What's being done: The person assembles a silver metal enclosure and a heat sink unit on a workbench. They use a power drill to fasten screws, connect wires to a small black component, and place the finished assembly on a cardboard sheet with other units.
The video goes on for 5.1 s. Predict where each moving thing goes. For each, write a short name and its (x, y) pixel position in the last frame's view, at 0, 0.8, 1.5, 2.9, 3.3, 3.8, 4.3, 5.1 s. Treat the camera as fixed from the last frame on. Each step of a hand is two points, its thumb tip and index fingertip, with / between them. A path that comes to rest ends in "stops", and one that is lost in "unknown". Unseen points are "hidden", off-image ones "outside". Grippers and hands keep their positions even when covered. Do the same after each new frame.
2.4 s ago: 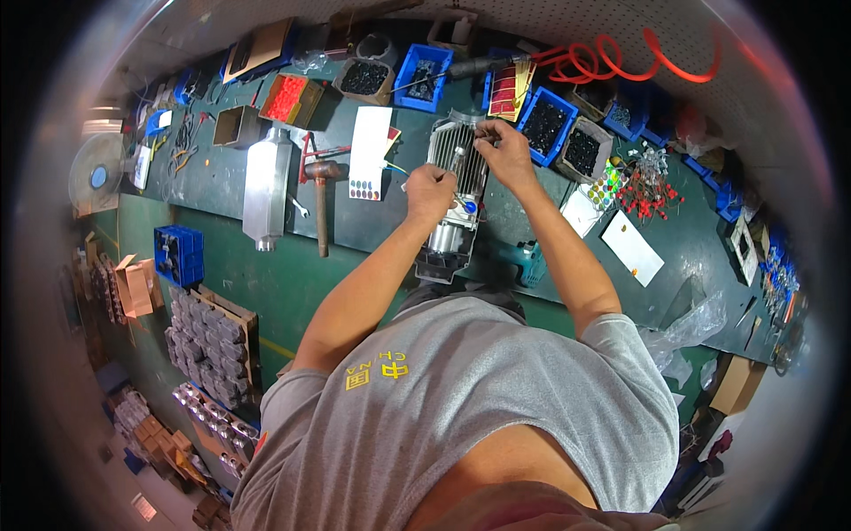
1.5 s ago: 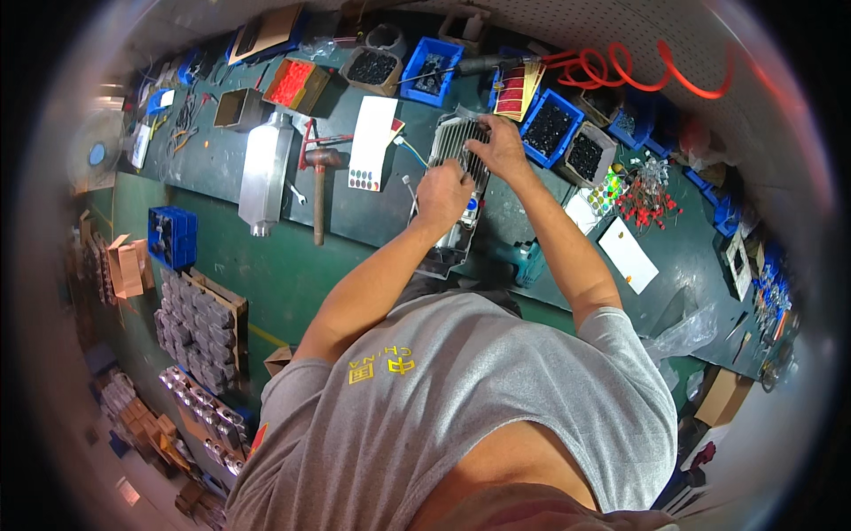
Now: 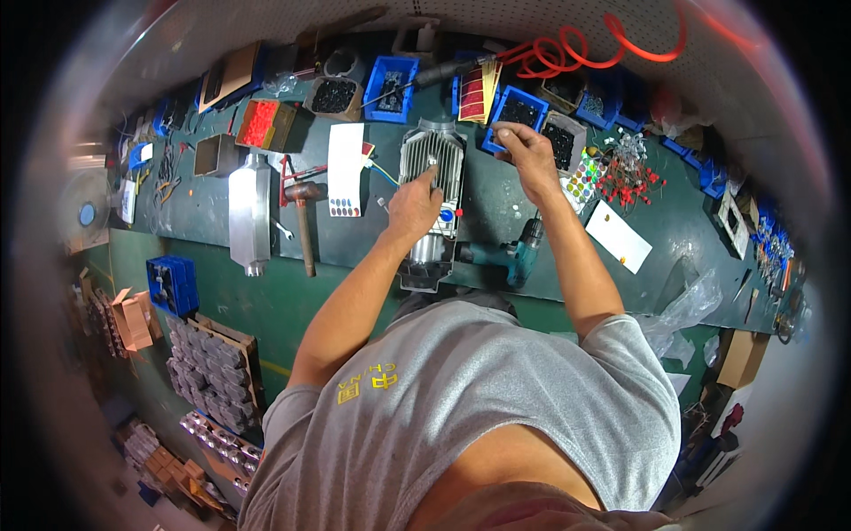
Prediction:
right hand: (503, 131)/(493, 127) (460, 114)/(461, 119) (453, 113)/(452, 112) (448, 96)/(443, 96) (434, 105)/(430, 107) (449, 104)/(445, 105) (438, 96)/(436, 103) (435, 107)/(435, 114)

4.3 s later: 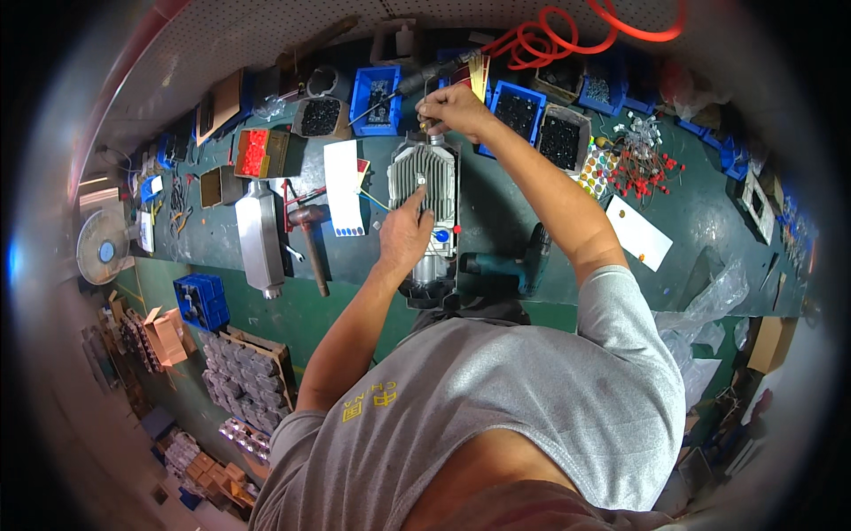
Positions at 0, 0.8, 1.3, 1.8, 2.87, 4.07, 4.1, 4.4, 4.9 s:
left hand: (430, 215)/(422, 191) (428, 217)/(421, 191) (427, 218)/(421, 193) (429, 217)/(422, 193) (433, 217)/(418, 200) (433, 224)/(426, 221) stops
right hand: (420, 107)/(420, 114) (419, 119)/(421, 126) (413, 118)/(413, 126) (414, 148)/(410, 145) (434, 180)/(419, 170) (434, 180)/(420, 171) (435, 179)/(420, 170) (436, 176)/(418, 171) (488, 145)/(479, 136)

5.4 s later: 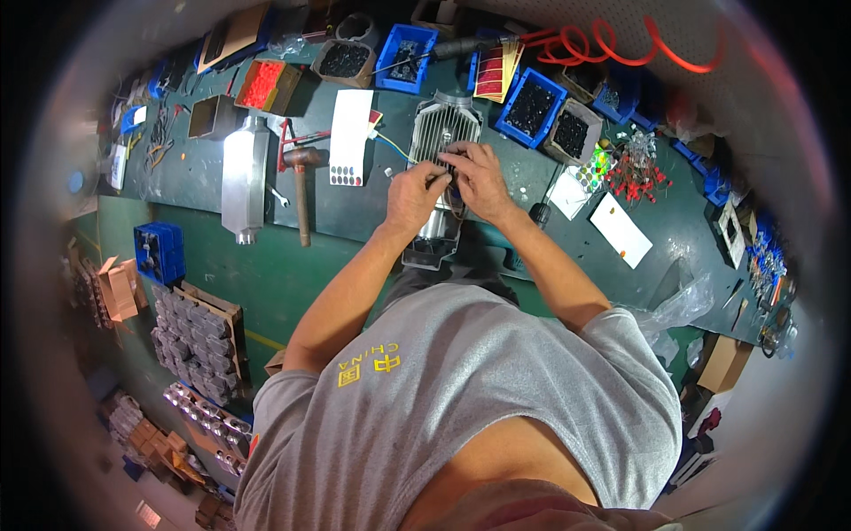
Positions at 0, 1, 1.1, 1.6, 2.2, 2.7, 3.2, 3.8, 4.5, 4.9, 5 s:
small silver wrench: (279, 196) (279, 196) (279, 196) (279, 196) (279, 196) (280, 199) (284, 191) (283, 196) (390, 196) (410, 201) (413, 203)
blue and yellow sensor wire with white connector: (396, 147) (434, 192) (436, 192) (435, 192) (413, 196) (398, 188) stops
left hand: (448, 180)/(442, 173) (421, 201)/(414, 204) (422, 202)/(415, 205) (426, 201)/(419, 205) (388, 199)/(387, 193) (294, 198)/(281, 198) (294, 197)/(287, 202) (297, 197)/(296, 206) (392, 201)/(391, 193) (415, 214)/(410, 217) (414, 217)/(408, 220)
right hand: (464, 173)/(447, 156) (446, 177)/(469, 140) (451, 177)/(488, 142) (450, 179)/(467, 161) (455, 178)/(476, 155) (458, 175)/(485, 161) (453, 176)/(476, 160) (457, 174)/(478, 159) (447, 174)/(469, 159) stops

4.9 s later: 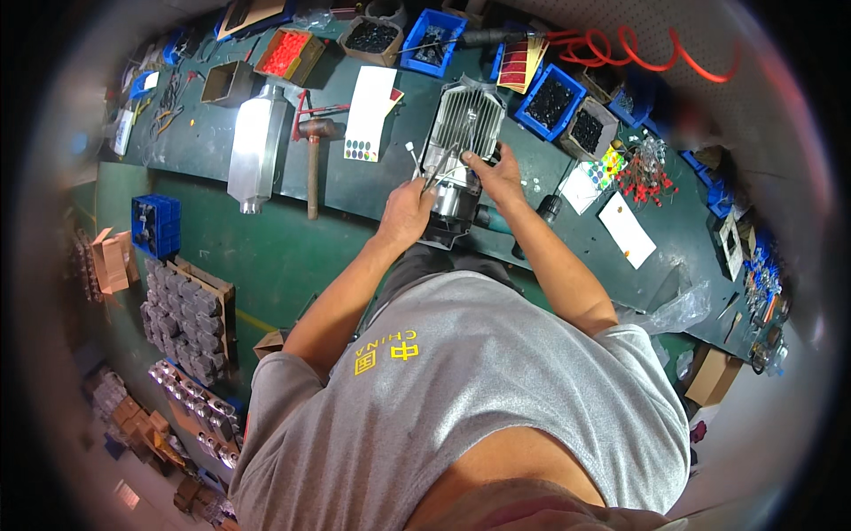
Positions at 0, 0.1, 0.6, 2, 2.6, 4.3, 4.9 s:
small silver wrench: (431, 175) (434, 177) (438, 185) (454, 181) (453, 180) (459, 174) (463, 173)
left hand: (433, 190)/(427, 193) (432, 193)/(425, 196) (428, 199)/(423, 172) (449, 192)/(449, 177) (447, 186)/(449, 175) (458, 180)/(461, 174) (458, 181)/(460, 174)
right hand: (465, 156)/(488, 143) (465, 156)/(487, 143) (461, 156)/(483, 144) (458, 160)/(486, 144) (456, 164)/(481, 146) (482, 155)/(485, 148) (487, 167)/(490, 156)

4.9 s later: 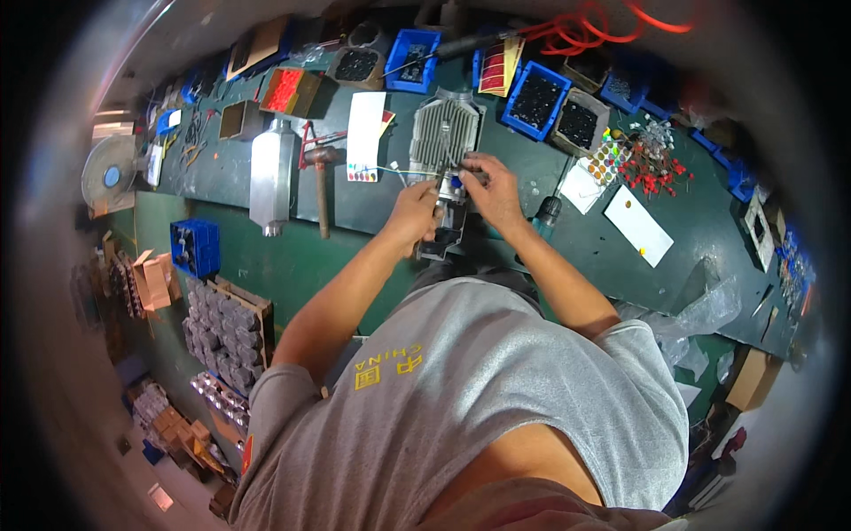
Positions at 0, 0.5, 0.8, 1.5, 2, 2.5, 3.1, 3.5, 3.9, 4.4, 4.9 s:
small silver wrench: (441, 185) (537, 220) (585, 222) (585, 246) stops
left hand: (436, 193)/(442, 186) (513, 229)/(520, 219) (450, 250)/(455, 248) (360, 296)/(364, 302) (358, 318)/(362, 320) (358, 286)/(361, 287) (464, 244)/(468, 242) (489, 286)/(491, 286) (498, 301)/(496, 298) (508, 326)/(507, 319) (514, 340)/(512, 332)
right hand: (466, 175)/(469, 164) (537, 201)/(526, 198) (582, 235)/(588, 231) (523, 226)/(516, 217) (444, 225)/(438, 223) (522, 292)/(517, 288) (528, 345)/(527, 343) (448, 380)/(443, 381) (465, 394)/(466, 392) (498, 435)/(495, 440) (499, 444)/(497, 443)

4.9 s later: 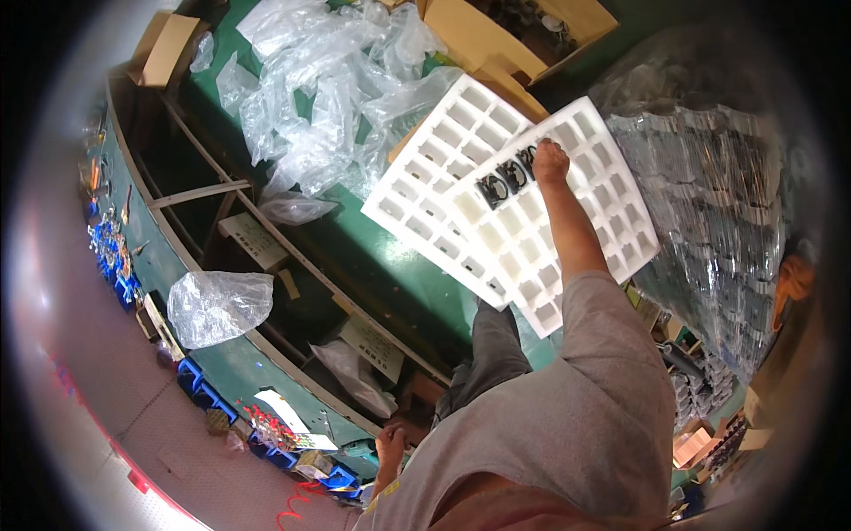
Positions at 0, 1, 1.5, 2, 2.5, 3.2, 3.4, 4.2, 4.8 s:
small black component with red wires and plug: (540, 151) (342, 404) (358, 520) (369, 526) outside outside outside outside outside
left hand: (401, 428)/(402, 423) (355, 435)/(325, 428) (378, 508)/(341, 498) (374, 505)/(378, 496) (410, 500)/(420, 492) (426, 523)/(414, 523) (425, 523)/(414, 524) (430, 518)/(415, 523) (416, 520)/(400, 526)
right hand: (543, 151)/(546, 149) (357, 356)/(348, 353) (333, 490)/(329, 490) (334, 502)/(332, 506) (372, 521)/(371, 523) (373, 524)/(371, 527) (364, 530)/(371, 530) (412, 519)/(410, 520) (392, 521)/(395, 517)

